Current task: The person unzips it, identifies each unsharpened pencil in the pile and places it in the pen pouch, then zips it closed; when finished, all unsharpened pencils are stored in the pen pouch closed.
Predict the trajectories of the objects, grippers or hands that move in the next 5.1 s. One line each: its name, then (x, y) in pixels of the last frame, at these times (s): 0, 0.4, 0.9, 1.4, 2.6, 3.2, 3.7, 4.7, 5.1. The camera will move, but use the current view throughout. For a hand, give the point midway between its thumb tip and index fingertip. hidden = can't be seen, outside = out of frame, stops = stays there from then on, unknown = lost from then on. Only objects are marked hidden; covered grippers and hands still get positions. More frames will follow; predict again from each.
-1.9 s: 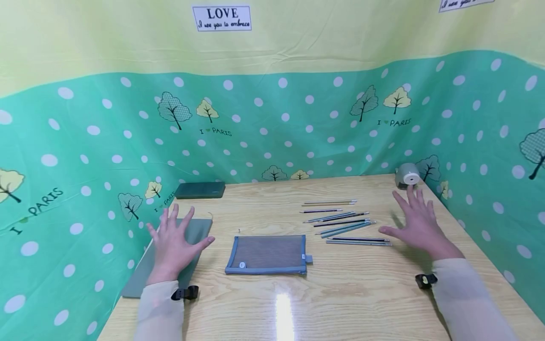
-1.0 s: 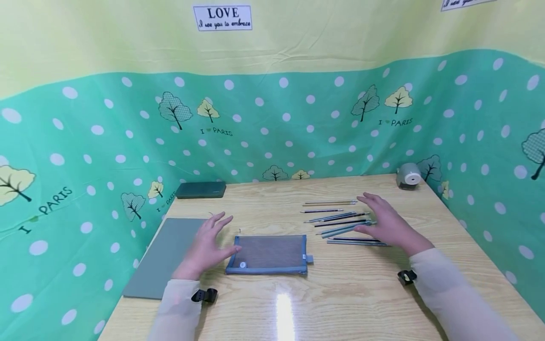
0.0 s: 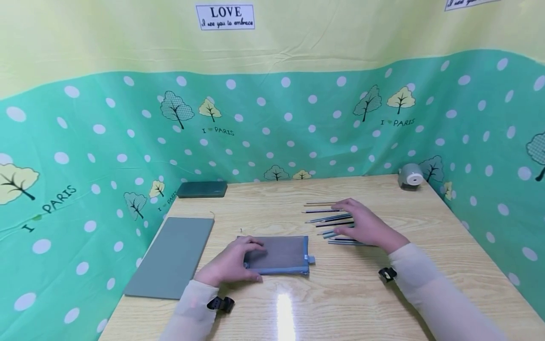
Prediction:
blue mesh zipper pen pouch: (270, 255) (270, 252) (268, 240) (268, 234) (266, 235) (259, 235) (254, 236) (261, 234) (263, 236)
left hand: (260, 266) (258, 267) (253, 252) (250, 241) (258, 241) (275, 250) (279, 250) (275, 254) (267, 250)
right hand: (331, 220) (319, 226) (305, 235) (299, 238) (297, 237) (293, 240) (289, 245) (294, 246) (299, 242)

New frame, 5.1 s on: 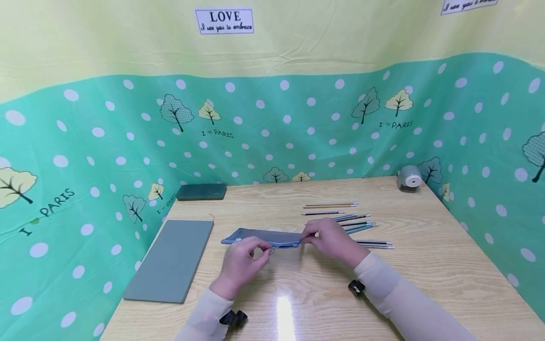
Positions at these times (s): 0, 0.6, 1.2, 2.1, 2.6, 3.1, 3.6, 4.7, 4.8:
blue mesh zipper pen pouch: (262, 238) (267, 239) (269, 238) (269, 241) (271, 246) (271, 249) stops
left hand: (267, 252) (243, 250) (223, 247) (217, 255) (219, 264) (220, 271) (223, 274) (243, 265) (243, 267)
right hand: (298, 244) (304, 239) (308, 236) (310, 240) (309, 249) (310, 255) (312, 256) (324, 227) (327, 223)

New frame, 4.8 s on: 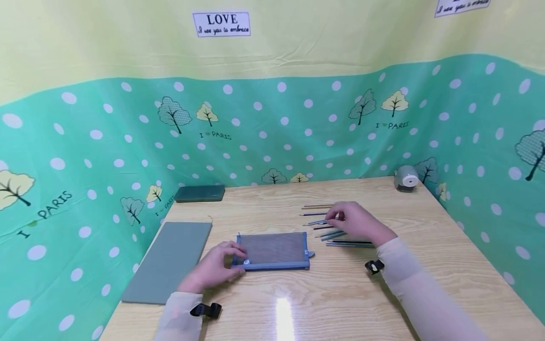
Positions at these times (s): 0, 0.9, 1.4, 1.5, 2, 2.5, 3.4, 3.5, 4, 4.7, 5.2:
blue mesh zipper pen pouch: (271, 251) (270, 251) (267, 247) (266, 246) (264, 243) (261, 240) stops
yellow unsharpened pencil: (330, 205) (330, 205) (330, 205) (330, 205) (330, 205) (330, 205) (328, 204) (328, 204) (327, 203) (326, 195) (321, 198)
left hand: (241, 268) (240, 267) (238, 260) (237, 258) (235, 254) stops
right hand: (325, 224) (335, 211) (339, 206) (340, 205) (341, 204) (341, 204) (339, 203) (338, 202) (336, 203) (337, 198) (329, 199)

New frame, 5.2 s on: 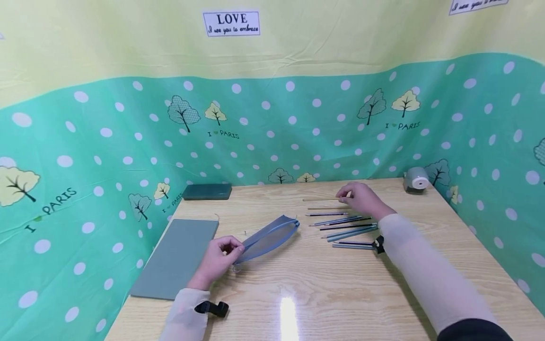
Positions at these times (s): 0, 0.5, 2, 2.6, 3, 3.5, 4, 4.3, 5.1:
yellow unsharpened pencil: (328, 199) (316, 208) (276, 243) (269, 247) (269, 247) (269, 247) (269, 246) (269, 244) (267, 237)
right hand: (336, 200) (325, 207) (287, 238) (276, 243) (275, 243) (275, 243) (277, 241) (277, 240) (293, 217)

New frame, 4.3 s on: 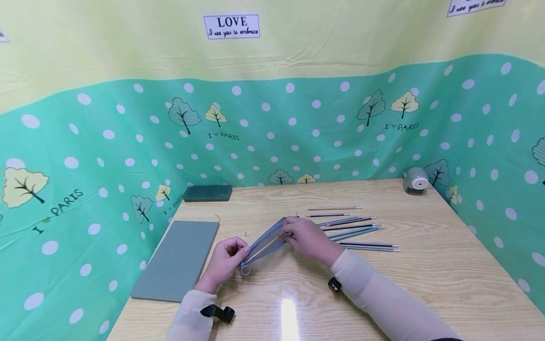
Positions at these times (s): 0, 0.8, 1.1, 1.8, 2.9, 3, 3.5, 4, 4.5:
left hand: (245, 252) (239, 245) stops
right hand: (278, 240) (294, 217) (304, 208) (329, 200) (343, 207) (343, 208) (344, 209) (344, 207) (342, 201)

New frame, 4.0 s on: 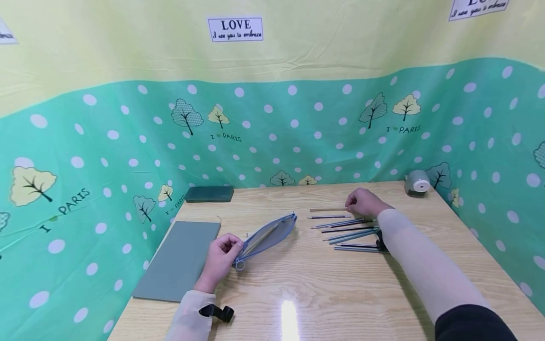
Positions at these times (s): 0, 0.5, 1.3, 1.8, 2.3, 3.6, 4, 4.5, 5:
tan unsharpened pencil: (336, 208) (332, 201) (312, 203) (301, 206) (294, 215) (271, 238) (269, 239) stops
right hand: (346, 209) (343, 202) (325, 201) (314, 204) (308, 210) (279, 232) stops

